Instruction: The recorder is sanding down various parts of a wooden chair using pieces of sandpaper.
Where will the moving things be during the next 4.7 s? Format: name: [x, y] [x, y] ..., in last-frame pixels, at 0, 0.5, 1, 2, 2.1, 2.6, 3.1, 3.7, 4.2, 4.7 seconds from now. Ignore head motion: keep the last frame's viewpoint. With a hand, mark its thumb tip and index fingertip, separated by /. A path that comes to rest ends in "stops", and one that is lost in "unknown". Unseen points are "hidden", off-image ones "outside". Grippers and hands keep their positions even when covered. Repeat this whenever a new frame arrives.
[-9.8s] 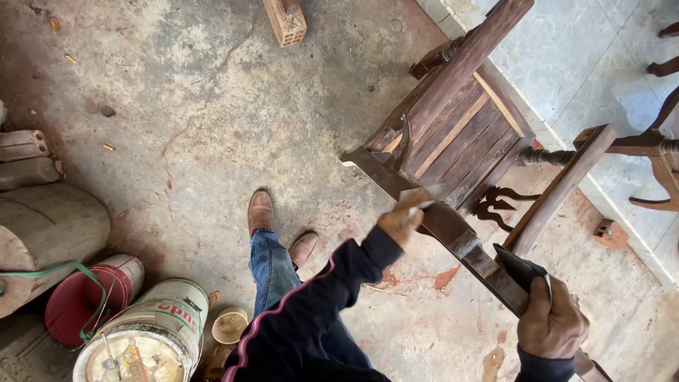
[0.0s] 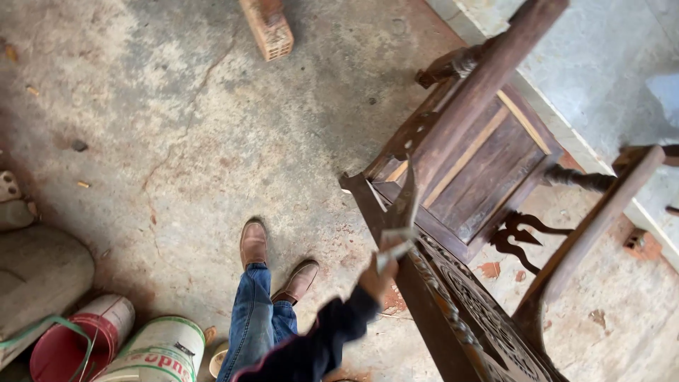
folded gray sandpaper sheet: [396, 244] [404, 241] [452, 302] outside [472, 365] [393, 259] [400, 271] [407, 276] [425, 377] [505, 353]
left hand: [395, 260]/[394, 240] [406, 261]/[403, 241] [458, 352]/[459, 312] outside outside/[460, 346] [386, 291]/[394, 269] [398, 301]/[404, 269] [397, 304]/[406, 262] outside/[435, 346] [463, 361]/[527, 364]

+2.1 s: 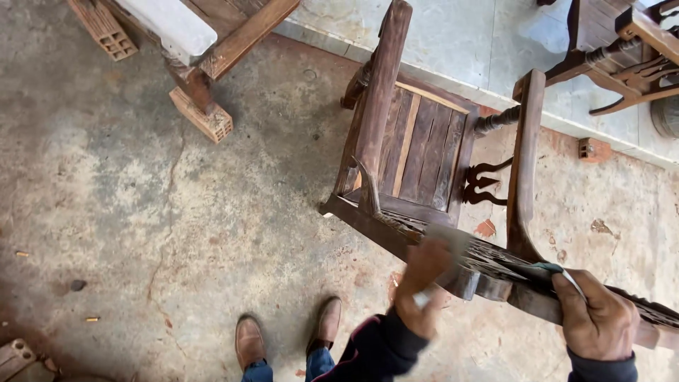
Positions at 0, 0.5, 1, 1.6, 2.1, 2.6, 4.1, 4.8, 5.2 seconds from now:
folded gray sandpaper sheet: [443, 255] [379, 233] [384, 235] [382, 227] [408, 267] [457, 235] [494, 246] [485, 250] [487, 245]
folded gray-teal sandpaper sheet: [552, 275] [554, 273] [552, 279] [540, 267] [523, 271] [529, 269] [611, 307] [538, 274] [523, 265]
left hand: [434, 284]/[434, 251] [383, 255]/[385, 242] [390, 253]/[389, 235] [382, 246]/[378, 221] [404, 283]/[406, 246] [441, 260]/[468, 231] [488, 266]/[507, 241] [488, 262]/[488, 237] [490, 262]/[484, 239]
right hand: [563, 274]/[563, 275] [566, 275]/[565, 273] [567, 279]/[563, 275] [550, 267]/[553, 264] [537, 274]/[534, 270] [530, 284]/[528, 262] [598, 320]/[615, 304] [540, 294]/[544, 277] [524, 283]/[522, 264]

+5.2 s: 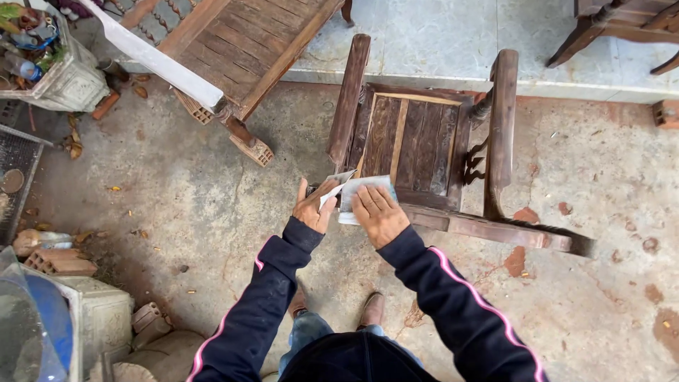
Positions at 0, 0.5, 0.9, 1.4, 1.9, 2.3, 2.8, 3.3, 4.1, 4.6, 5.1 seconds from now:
folded gray sandpaper sheet: [334, 188] [331, 185] [332, 189] [327, 188] [371, 191] [374, 192] [380, 196] [363, 234] [430, 206] [353, 209] [337, 213]
folded gray-teal sandpaper sheet: [366, 198] [355, 198] [354, 203] [364, 201] [445, 215] [490, 224] [502, 222] [468, 208] [497, 192] [500, 187] [502, 182]
left hand: [333, 199]/[336, 185] [330, 198]/[335, 184] [329, 198]/[334, 187] [328, 198]/[332, 184] [370, 213]/[379, 181] [369, 212]/[381, 182] [381, 219]/[387, 191] [395, 237]/[369, 226] [457, 208]/[417, 202] [372, 203]/[346, 201] [344, 209]/[330, 205]
right hand: [373, 214]/[362, 197] [360, 224]/[347, 207] [358, 229]/[347, 211] [370, 225]/[361, 204] [448, 236]/[440, 216] [477, 246]/[475, 225] [489, 238]/[487, 224] [485, 230]/[465, 213] [510, 213]/[493, 187] unknown

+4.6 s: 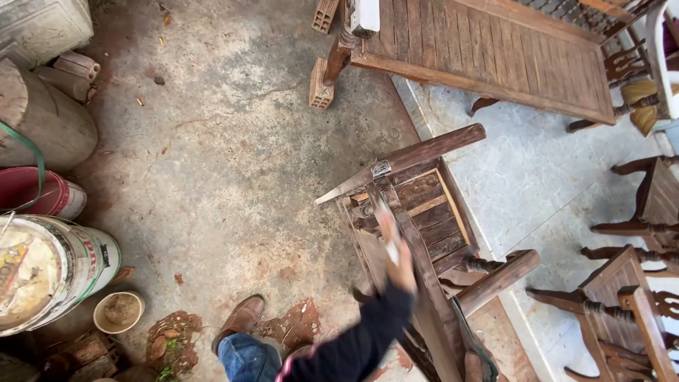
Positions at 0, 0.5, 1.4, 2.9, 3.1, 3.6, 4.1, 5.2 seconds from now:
folded gray sandpaper sheet: [386, 228] [375, 215] [425, 290] [413, 289] [439, 338] [437, 328] [396, 262] [374, 263]
folded gray-teal sandpaper sheet: [479, 354] [474, 355] [487, 337] [484, 331] [483, 331] [479, 328] stops
left hand: [404, 243]/[387, 219] [386, 219]/[376, 205] [442, 320]/[425, 273] [429, 307]/[414, 274] [455, 367]/[439, 324] [454, 344]/[434, 306] [411, 273]/[395, 244] [384, 268]/[390, 264]

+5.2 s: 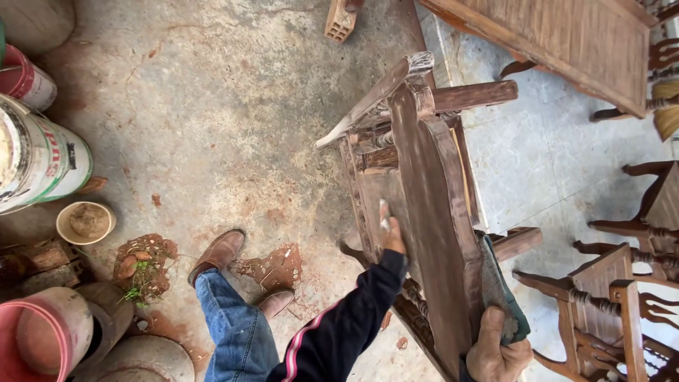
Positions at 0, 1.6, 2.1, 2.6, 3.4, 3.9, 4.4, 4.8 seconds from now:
folded gray sandpaper sheet: [384, 213] [445, 245] [447, 221] [427, 188] [427, 91] [425, 98] [438, 102] [461, 120]
folded gray-teal sandpaper sheet: [503, 292] [498, 323] [484, 312] [481, 304] [438, 214] [434, 185] [421, 146] [469, 297]
left hand: [394, 219]/[400, 217] [467, 281]/[446, 228] [465, 255]/[478, 221] [422, 226]/[449, 197] [412, 135]/[437, 111] [402, 136]/[439, 114] [426, 132]/[439, 126] [444, 135]/[466, 139]
right hand: [496, 307]/[491, 296] [504, 367]/[506, 340] [485, 338]/[487, 323] [483, 326]/[481, 313] [427, 245]/[438, 206] [430, 218]/[437, 178] [398, 171]/[412, 148] [432, 284]/[474, 277]

